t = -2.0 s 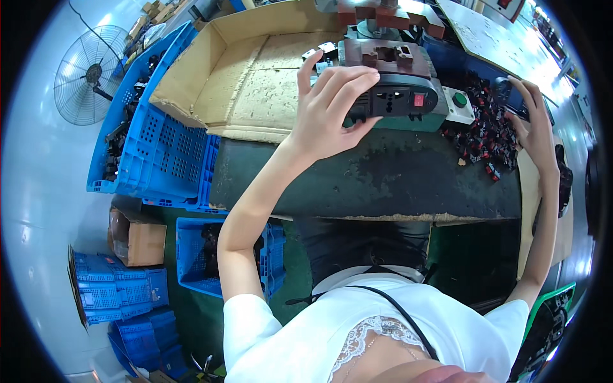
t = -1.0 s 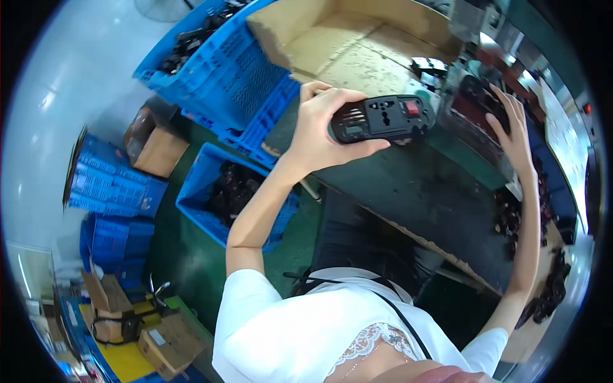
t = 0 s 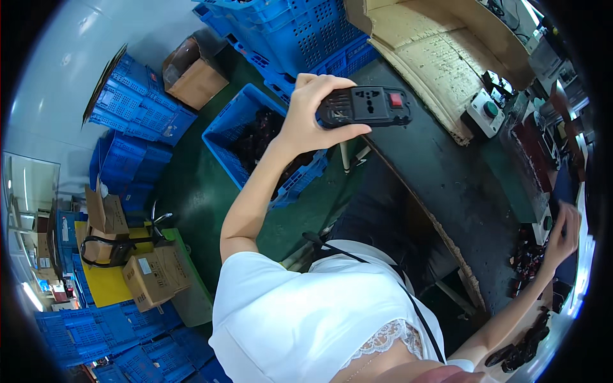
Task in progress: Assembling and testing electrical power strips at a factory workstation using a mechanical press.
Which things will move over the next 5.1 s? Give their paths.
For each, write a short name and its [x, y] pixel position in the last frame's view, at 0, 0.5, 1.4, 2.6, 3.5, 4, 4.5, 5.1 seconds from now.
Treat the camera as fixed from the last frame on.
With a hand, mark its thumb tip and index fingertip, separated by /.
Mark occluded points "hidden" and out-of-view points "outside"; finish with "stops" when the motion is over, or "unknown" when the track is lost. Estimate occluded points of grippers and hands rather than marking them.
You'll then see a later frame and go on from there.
black socket module: hidden hidden [487, 73] [480, 59] [551, 134] [552, 132] [549, 130] [550, 138]
red rocker switch: hidden hidden hidden [550, 244] [559, 235] [559, 233] stops
left hand: [359, 129]/[354, 89] [269, 111]/[255, 90] [484, 68]/[485, 59] [476, 63]/[478, 48] [541, 143]/[550, 122] [542, 143]/[551, 123] [539, 139]/[547, 121] [543, 138]/[546, 122]
right hand: [565, 210]/[564, 202] [572, 245]/[573, 236] [574, 249]/[570, 252] [547, 244]/[553, 233] [557, 238]/[566, 227] stops

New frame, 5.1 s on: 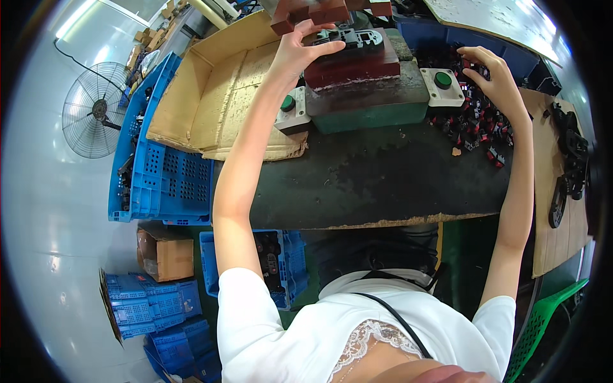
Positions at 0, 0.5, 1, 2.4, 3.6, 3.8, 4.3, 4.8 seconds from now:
red rocker switch: [466, 61] [458, 51] [374, 31] [368, 33] [369, 39] stops
left hand: [342, 47]/[334, 31] [294, 103]/[293, 95] [299, 107]/[297, 105] [301, 104]/[297, 105] [294, 107]/[285, 101] [292, 108]/[283, 102] [285, 101]/[282, 96] [350, 60]/[336, 36]
right hand: [469, 69]/[461, 50] [466, 64]/[461, 32] [393, 34]/[391, 26] [383, 35]/[380, 29] [448, 89]/[451, 81] [445, 89]/[450, 82] [565, 106]/[564, 96] [574, 124]/[582, 142]

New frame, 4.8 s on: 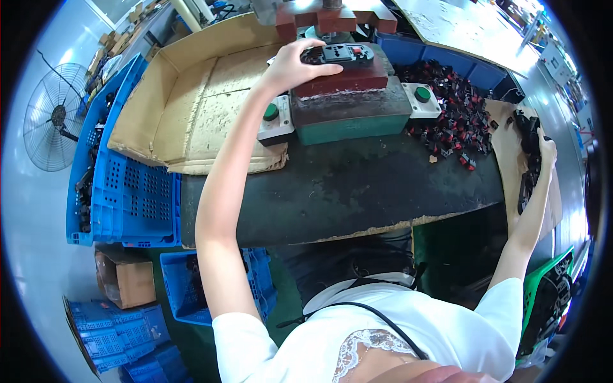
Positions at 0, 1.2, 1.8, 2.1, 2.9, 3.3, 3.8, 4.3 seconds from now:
black power strip housing: [337, 56] [293, 161] [202, 273] hidden hidden hidden hidden hidden
black power strip housing: [534, 139] [339, 54] stops
black socket module: [337, 53] [288, 159] [201, 273] hidden hidden hidden hidden hidden
black socket module: hidden [276, 86] [276, 86] [276, 86] [276, 86] [255, 101] [242, 81] [239, 62]
red rocker switch: [357, 52] [314, 139] [213, 267] hidden hidden hidden hidden hidden
left hand: [337, 71]/[322, 46] [306, 184]/[273, 152] [205, 284]/[184, 261] [175, 248]/[165, 247] [266, 94]/[264, 84] [252, 120]/[267, 95] [231, 88]/[231, 73] [229, 65]/[234, 54]
right hand: [538, 127]/[546, 142] [348, 65]/[328, 51] [420, 71]/[410, 50] [423, 64]/[412, 48] [459, 75]/[456, 70] [456, 77]/[453, 72] [451, 90]/[446, 83] [440, 102]/[438, 94]

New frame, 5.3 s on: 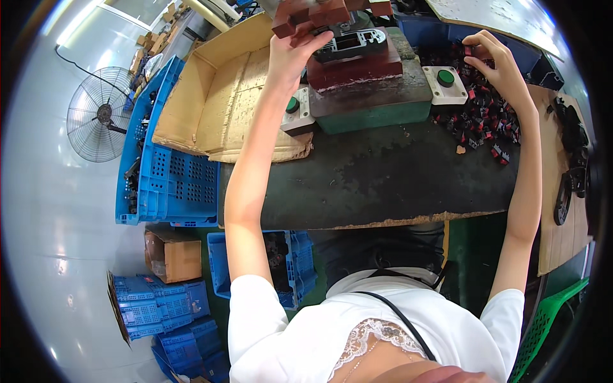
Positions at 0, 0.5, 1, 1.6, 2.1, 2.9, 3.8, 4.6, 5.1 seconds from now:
black socket module: [322, 34] [335, 33] [344, 36] stops
red rocker switch: [469, 51] [468, 47] [468, 52] [458, 48] [443, 52] [371, 28] [368, 35] stops
left hand: [332, 38]/[320, 21] [348, 45]/[336, 28] [338, 51]/[338, 32] [351, 51]/[360, 38] [308, 97]/[307, 83] [306, 102]/[296, 98] [303, 102]/[294, 100] [297, 102]/[287, 103] [307, 64]/[298, 52]
right hand: [470, 58]/[468, 45] [468, 53]/[466, 39] [467, 54]/[464, 40] [464, 55]/[461, 41] [454, 58]/[444, 45] [386, 30]/[376, 25] [453, 84]/[451, 76] [448, 85]/[452, 80] unknown

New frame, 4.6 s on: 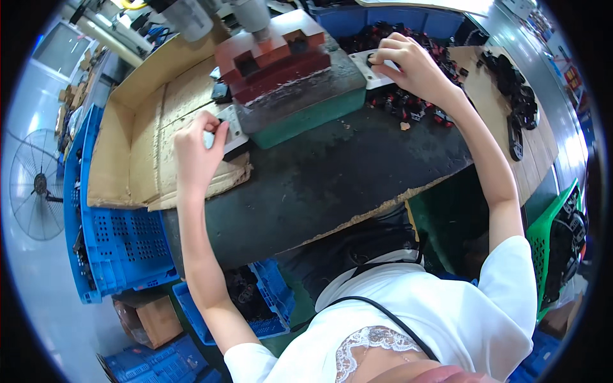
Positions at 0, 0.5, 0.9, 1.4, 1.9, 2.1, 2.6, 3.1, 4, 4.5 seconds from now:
black power strip housing: [271, 49] [271, 49] [271, 49] [267, 38] [262, 138] [243, 169] [190, 218] [185, 214] [181, 320] hidden
black power strip housing: hidden hidden [497, 68] [502, 73] outside [410, 29] [275, 47] [262, 53] [273, 47] [273, 47]
black socket module: [268, 43] [268, 43] [272, 44] [267, 33] [277, 146] [259, 166] [204, 216] [185, 209] hidden hidden
red rocker switch: [290, 35] [290, 35] [291, 36] [284, 21] [303, 128] [275, 154] [210, 209] [184, 193] [178, 309] hidden
left hand: [226, 123]/[216, 126] [229, 79]/[218, 69] [276, 65]/[254, 43] [276, 55]/[261, 37] [274, 146]/[251, 134] [263, 178]/[219, 159] [219, 211]/[178, 213] [216, 219]/[169, 200] [195, 319]/[169, 315] [178, 169]/[171, 161]
right hand: [379, 67]/[381, 62] [488, 46]/[496, 37] [498, 58]/[508, 54] [505, 57]/[509, 45] [502, 23]/[495, 4] [446, 45]/[451, 37] [304, 43]/[285, 17] [276, 54]/[255, 34] [346, 39]/[324, 21] [387, 24]/[377, 18]

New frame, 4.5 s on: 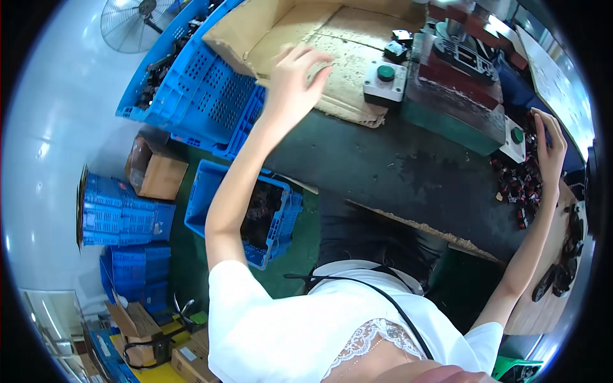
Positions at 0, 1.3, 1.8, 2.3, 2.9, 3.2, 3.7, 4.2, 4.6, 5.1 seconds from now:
black socket module: [395, 52] [372, 22] [376, 20] [438, 31] [451, 41] [452, 42] [458, 48] [459, 52] [463, 52] [467, 56]
red rocker switch: hidden hidden hidden [538, 138] [540, 123] [543, 119] [546, 118] [540, 114] [539, 114] [529, 115]
left hand: [328, 71]/[328, 61] [366, 13]/[369, 9] [379, 29]/[376, 15] [448, 47]/[445, 24] [458, 60]/[449, 34] [457, 60]/[447, 36] [456, 59]/[457, 46] [456, 59]/[465, 52] [458, 62]/[466, 55] [434, 41]/[440, 32]
right hand: [539, 120]/[536, 109] [532, 138]/[532, 133] [522, 168]/[525, 152] [535, 143]/[539, 138] [538, 127]/[540, 114] [544, 125]/[545, 107] [544, 124]/[546, 109] [543, 125]/[546, 111] [544, 125]/[546, 107] [532, 127]/[536, 108]

